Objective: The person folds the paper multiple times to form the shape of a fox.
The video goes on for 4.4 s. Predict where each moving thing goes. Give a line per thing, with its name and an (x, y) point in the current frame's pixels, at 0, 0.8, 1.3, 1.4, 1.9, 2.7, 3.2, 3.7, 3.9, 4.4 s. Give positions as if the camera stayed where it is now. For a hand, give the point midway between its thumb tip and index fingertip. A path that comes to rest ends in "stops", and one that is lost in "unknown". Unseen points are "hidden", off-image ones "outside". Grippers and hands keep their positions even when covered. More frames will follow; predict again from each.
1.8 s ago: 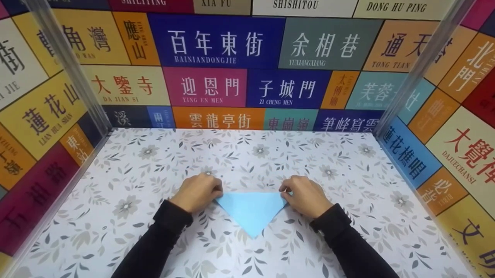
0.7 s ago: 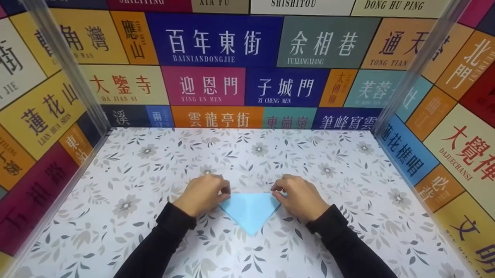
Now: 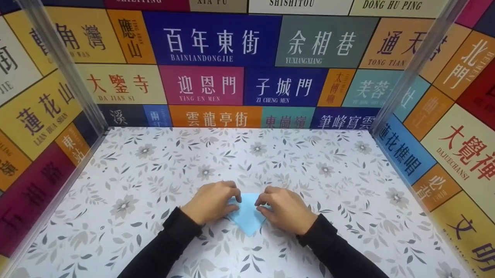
right hand: (262, 204) (256, 216) (257, 225) (257, 224) (257, 224) (257, 218) stops

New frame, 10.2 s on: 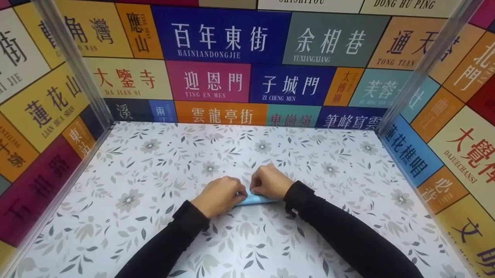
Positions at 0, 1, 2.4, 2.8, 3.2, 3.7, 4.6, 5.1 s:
left hand: (250, 193) (254, 199) (247, 202) (242, 202) (238, 202) (237, 202) (242, 199) (248, 200)

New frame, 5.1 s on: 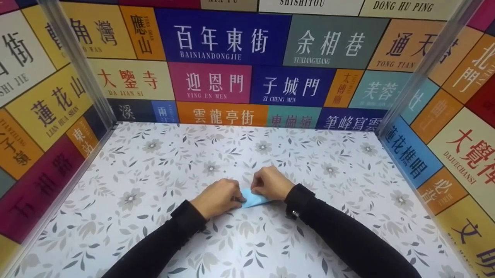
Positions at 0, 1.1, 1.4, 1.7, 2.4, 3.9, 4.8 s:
right hand: (257, 187) (254, 198) (254, 199) (255, 199) (256, 200) (269, 199) (278, 198)

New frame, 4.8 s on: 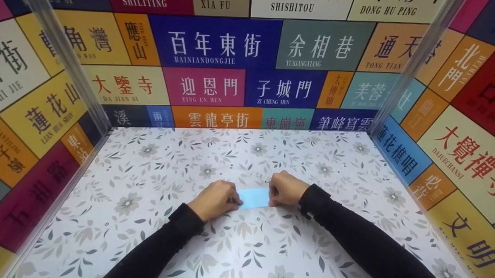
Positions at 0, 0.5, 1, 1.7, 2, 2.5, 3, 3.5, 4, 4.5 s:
right hand: (275, 199) (276, 199) (277, 197) (283, 179) (285, 181) (285, 182) (286, 182) (285, 183) (284, 183) (280, 185)

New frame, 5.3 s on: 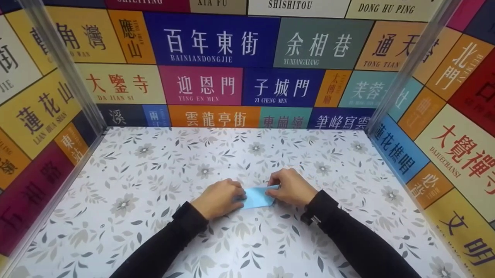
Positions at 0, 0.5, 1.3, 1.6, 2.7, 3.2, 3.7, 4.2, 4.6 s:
light blue origami paper: (256, 198) (253, 199) (250, 200) (249, 200) (248, 202) stops
right hand: (273, 189) (268, 195) (263, 203) (262, 206) (258, 207) stops

